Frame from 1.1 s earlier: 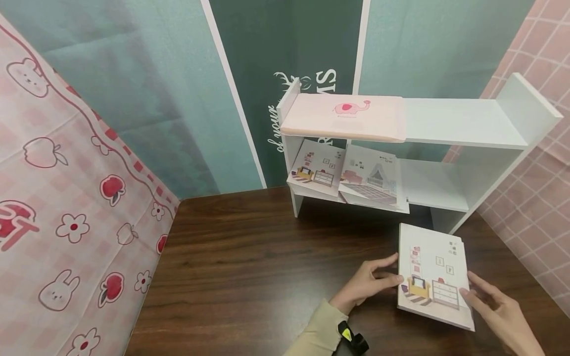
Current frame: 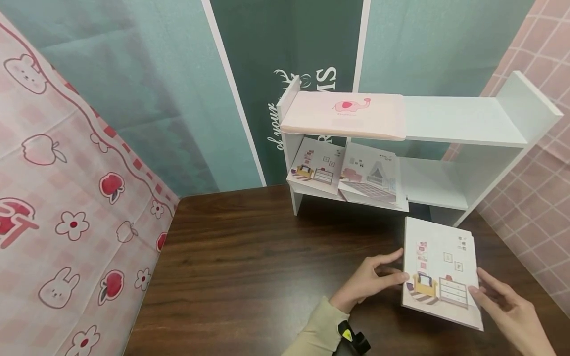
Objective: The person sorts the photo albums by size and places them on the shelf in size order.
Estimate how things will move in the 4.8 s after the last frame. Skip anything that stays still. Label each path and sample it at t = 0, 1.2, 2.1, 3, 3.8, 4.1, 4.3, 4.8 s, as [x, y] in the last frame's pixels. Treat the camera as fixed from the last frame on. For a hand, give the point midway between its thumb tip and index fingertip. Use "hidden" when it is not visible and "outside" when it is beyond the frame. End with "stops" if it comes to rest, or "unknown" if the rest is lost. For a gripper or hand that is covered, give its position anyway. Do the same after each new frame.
stack of white illustrated photo albums: [441, 272] [448, 263] [451, 252] [444, 241] [439, 236] [440, 233] [440, 231] [439, 227]
left hand: [414, 267] [419, 260] [420, 249] [418, 239] [412, 236] stops
right hand: [487, 284] [496, 275] [500, 265] [492, 256] [486, 254] [485, 252] stops

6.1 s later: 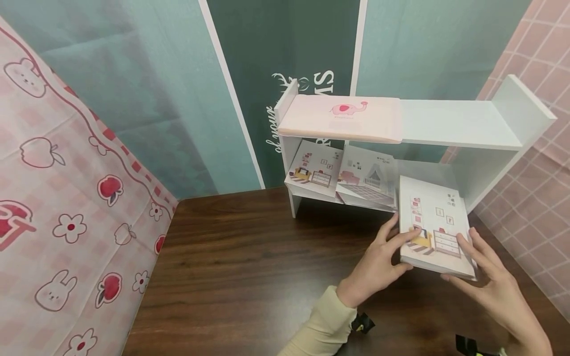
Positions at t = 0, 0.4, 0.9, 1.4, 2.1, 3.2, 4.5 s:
stack of white illustrated photo albums: [435, 224] [434, 223] [434, 220] [433, 217] [433, 214] [431, 208] [430, 204]
right hand: [464, 263] [467, 262] [464, 260] [460, 257] [458, 252] [459, 248] [456, 241]

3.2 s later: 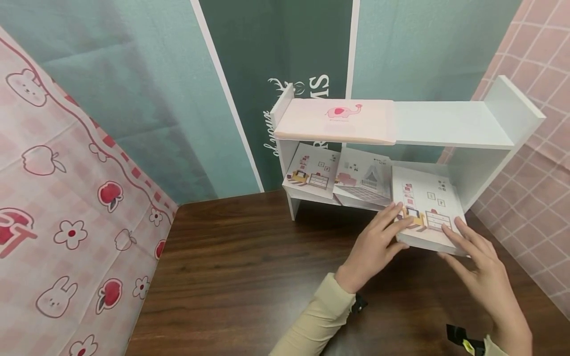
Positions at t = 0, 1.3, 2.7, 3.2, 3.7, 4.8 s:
stack of white illustrated photo albums: [427, 208] [426, 204] [425, 198] [423, 196] [422, 191] [421, 187]
right hand: [455, 247] [451, 240] [452, 235] [449, 230] [449, 228] [448, 220]

